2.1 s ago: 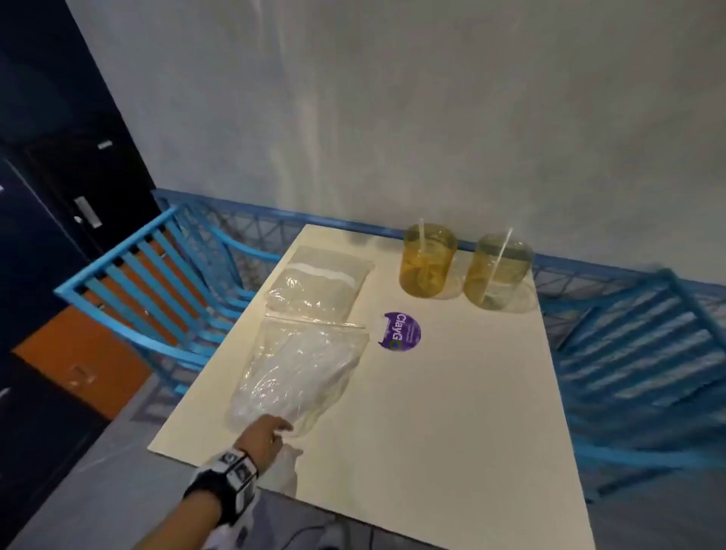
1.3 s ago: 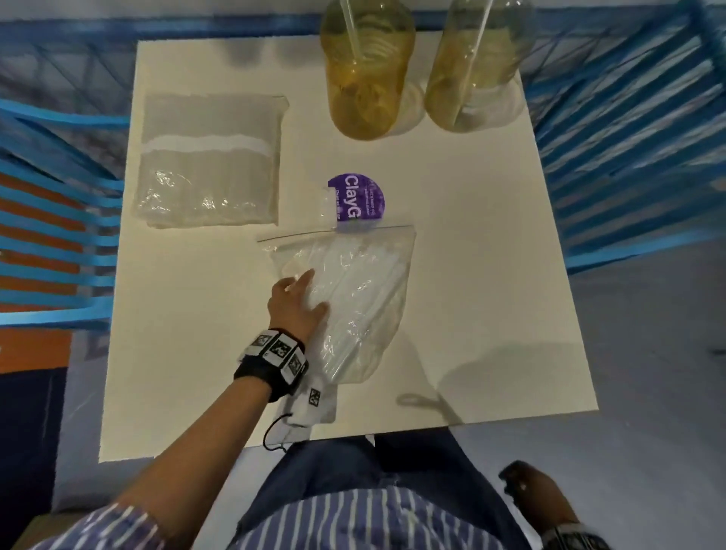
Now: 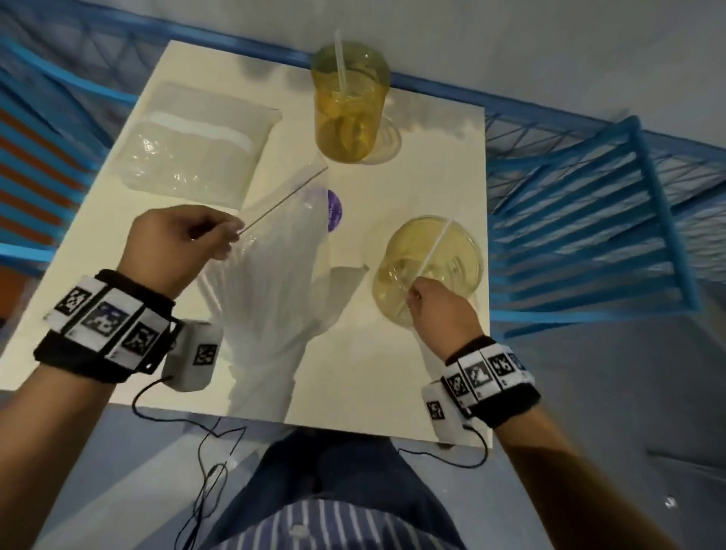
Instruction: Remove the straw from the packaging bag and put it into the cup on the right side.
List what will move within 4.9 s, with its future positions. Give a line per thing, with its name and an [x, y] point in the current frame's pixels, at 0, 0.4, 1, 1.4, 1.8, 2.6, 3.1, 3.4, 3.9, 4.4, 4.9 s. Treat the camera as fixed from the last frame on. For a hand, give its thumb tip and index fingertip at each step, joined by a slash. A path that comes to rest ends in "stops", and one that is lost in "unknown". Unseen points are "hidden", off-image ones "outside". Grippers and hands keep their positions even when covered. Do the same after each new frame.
clear zip bag of white straws: [272, 270] [250, 341] [243, 351] [216, 396] [218, 404] [193, 356] [180, 348] [173, 355] [193, 328] [203, 328] [186, 323]
pale yellow plastic cup: [427, 270] [392, 364] [381, 392] stops
left hand: [239, 222]/[242, 227] [219, 329]/[226, 321] [241, 384]/[230, 338] [178, 355]/[141, 346] [157, 397]/[177, 396] [150, 413]/[68, 305] [192, 442]/[89, 316] [176, 435]/[82, 307] [208, 420]/[115, 311] [221, 402]/[113, 286] [211, 357]/[131, 299]
right hand: [410, 293]/[412, 297] [361, 396]/[378, 384] [247, 370]/[240, 403] [268, 385]/[278, 414] [244, 380]/[242, 363] [281, 324]/[253, 251] [220, 289]/[229, 300] [230, 289]/[218, 288] [246, 319]/[250, 265] [263, 294]/[240, 285] [229, 311]/[243, 307]

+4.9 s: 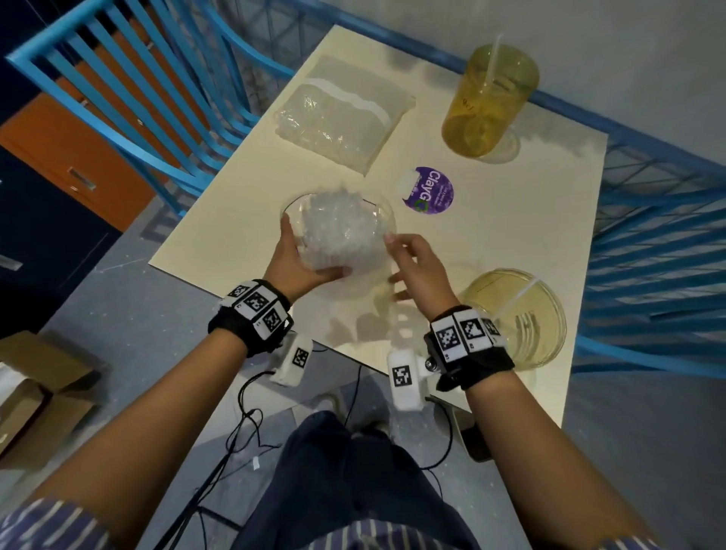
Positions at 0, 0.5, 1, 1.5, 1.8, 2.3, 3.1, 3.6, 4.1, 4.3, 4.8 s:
clear zip bag of white straws: [340, 240] [358, 252] [367, 251] [371, 256] [371, 254] [372, 256] [374, 258] [379, 250] [375, 252] [377, 253] [386, 246]
small bunch of wrapped straws: hidden hidden hidden [438, 238] [435, 243] [465, 254] [539, 290] [498, 304] stops
single wrapped straw: hidden hidden hidden hidden hidden [425, 219] [538, 303] [504, 269] hidden hidden hidden
left hand: [356, 272]/[292, 215] [370, 302]/[319, 220] [366, 299]/[336, 236] [380, 302]/[318, 220] [382, 303]/[323, 225] [379, 300]/[324, 222] [372, 295]/[322, 216] [377, 291]/[329, 212] [375, 295]/[325, 221] [376, 294]/[327, 219] [395, 290]/[333, 227]
right hand: [386, 236]/[388, 241] [393, 275]/[406, 246] [364, 271]/[390, 223] [415, 237]/[426, 230] [411, 235]/[431, 222] [459, 220]/[443, 243] [510, 293]/[530, 281] [558, 257]/[550, 245] [548, 290]/[556, 272] [553, 296]/[581, 272] [573, 263]/[574, 271]

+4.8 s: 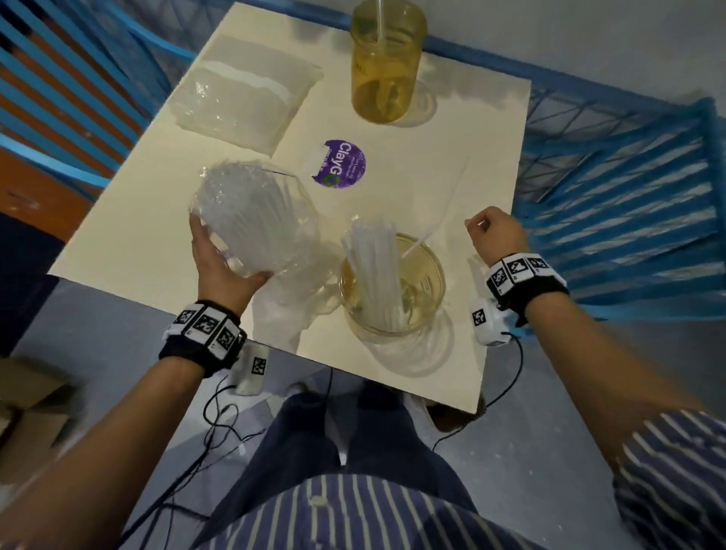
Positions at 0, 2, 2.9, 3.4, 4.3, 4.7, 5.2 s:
clear zip bag of white straws: [261, 225] [277, 219] [281, 225] [234, 222] [219, 219] [237, 223] [253, 236]
single wrapped straw: hidden [490, 299] [370, 233] hidden hidden hidden hidden
bunch of wrapped straws: hidden hidden hidden hidden [273, 209] [323, 172] [504, 228]
left hand: [278, 269]/[197, 212] [287, 264]/[219, 202] [290, 272]/[230, 198] [243, 263]/[191, 183] [225, 265]/[176, 184] [244, 269]/[188, 189] [255, 274]/[194, 200]
right hand: [469, 219]/[475, 227] [468, 325]/[470, 325] [399, 287]/[411, 266] [225, 267]/[243, 216] [228, 207]/[250, 196] [270, 144]/[277, 128] [469, 203]/[484, 189]

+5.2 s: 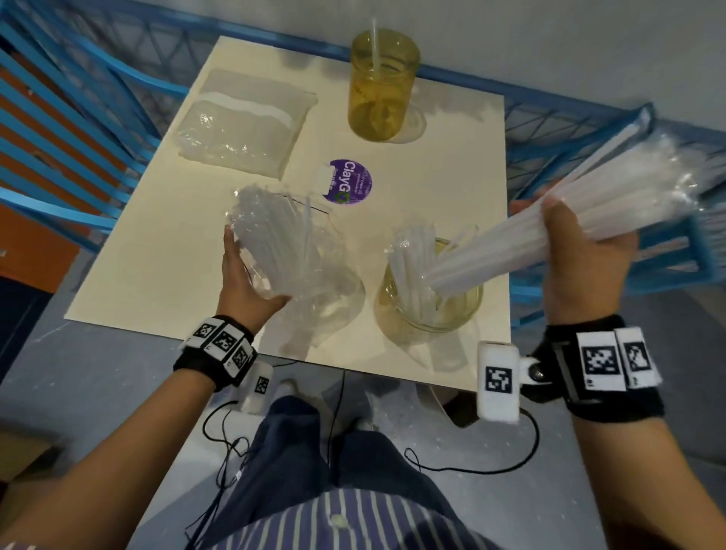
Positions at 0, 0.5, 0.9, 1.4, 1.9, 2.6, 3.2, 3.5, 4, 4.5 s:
clear zip bag of white straws: [295, 255] [303, 262] [287, 269] [282, 280] [288, 261] [297, 271] [296, 270] [288, 284] [281, 268] [286, 261]
bunch of wrapped straws: [561, 221] [429, 268] [429, 268] [429, 268] hidden hidden hidden hidden hidden hidden
bunch of wrapped straws: hidden hidden hidden [303, 249] [401, 193] [441, 257] [439, 259] [439, 259] [439, 259] hidden
bunch of wrapped straws: hidden hidden hidden hidden hidden [270, 249] [279, 255] [282, 253] [322, 227] [442, 222]
left hand: [301, 291]/[234, 226] [307, 300]/[243, 231] [278, 304]/[240, 243] [280, 304]/[237, 242] [289, 293]/[233, 225] [293, 300]/[244, 234] [291, 299]/[259, 248] [280, 301]/[283, 278] [285, 302]/[263, 241] [277, 270]/[237, 207]
right hand: [538, 202]/[555, 189] [415, 270]/[470, 209] [280, 278]/[324, 224] [277, 268]/[302, 233] [376, 175]/[379, 170] [405, 276]/[446, 237] [283, 274]/[337, 211] [243, 304]/[285, 227] [294, 217]/[309, 211] [406, 186]/[408, 184]

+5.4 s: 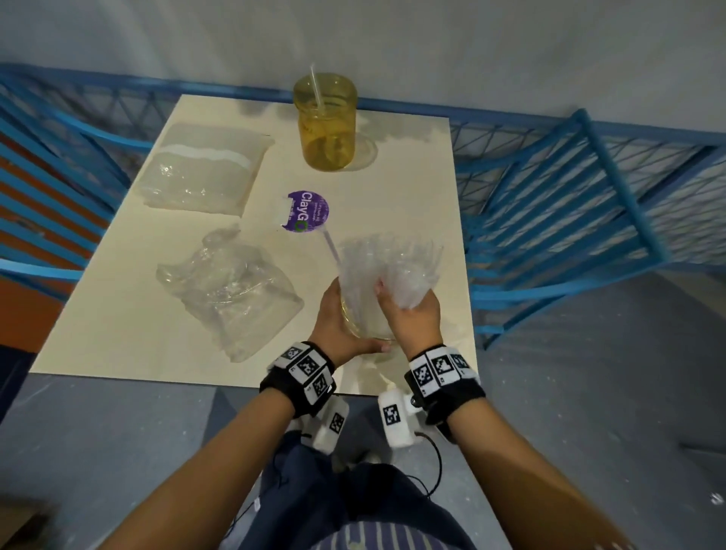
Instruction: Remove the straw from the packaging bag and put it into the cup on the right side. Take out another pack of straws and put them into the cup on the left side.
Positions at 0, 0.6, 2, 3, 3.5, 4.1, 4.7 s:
clear zip bag of white straws: [233, 291] [233, 291] [101, 290] hidden hidden [99, 292] [99, 292]
zip bag of clear straws with white stripe: [204, 168] [204, 168] [204, 168] [199, 163] [207, 141] [192, 198] [171, 262]
pale yellow plastic cup: [374, 312] [363, 311] [418, 312] [435, 302] stops
amber plastic cup: [327, 121] [327, 121] [327, 121] [318, 109] [326, 119] [323, 228] [317, 267]
bunch of wrapped straws: [391, 274] [368, 274] [431, 282] hidden hidden [434, 281] [434, 281]
left hand: [394, 348]/[359, 278] [386, 347]/[356, 273] [141, 337]/[142, 290] [261, 146]/[255, 128] [265, 117]/[262, 104] [229, 270]/[224, 251] [182, 338]/[190, 310]
right hand: [372, 286]/[386, 273] [356, 314]/[396, 264] [382, 344]/[443, 332] [305, 120]/[319, 98] [314, 128]/[321, 135] [309, 240]/[311, 241] [207, 277]/[225, 287]

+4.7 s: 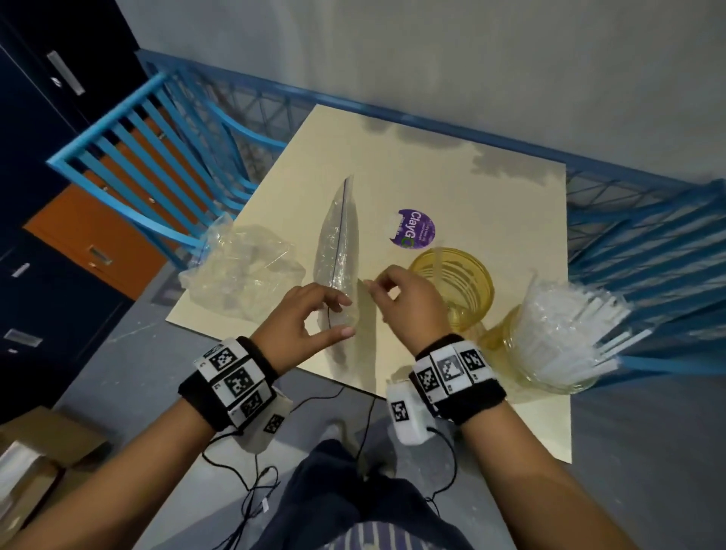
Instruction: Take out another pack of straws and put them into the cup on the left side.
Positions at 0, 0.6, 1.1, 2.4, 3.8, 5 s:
zip bag of clear straws with white stripe: [338, 259] [340, 264] [337, 262] [351, 275] [335, 281] [333, 311]
left hand: [355, 330]/[350, 306] [347, 287]/[340, 291] [323, 284]/[322, 286] [338, 281]/[355, 265] [319, 339]/[284, 243] [331, 354]/[296, 276]
right hand: [366, 279]/[375, 291] [341, 275]/[342, 277] [356, 284]/[360, 286] [360, 277]/[351, 257] [376, 300]/[384, 229] [367, 298]/[357, 274]

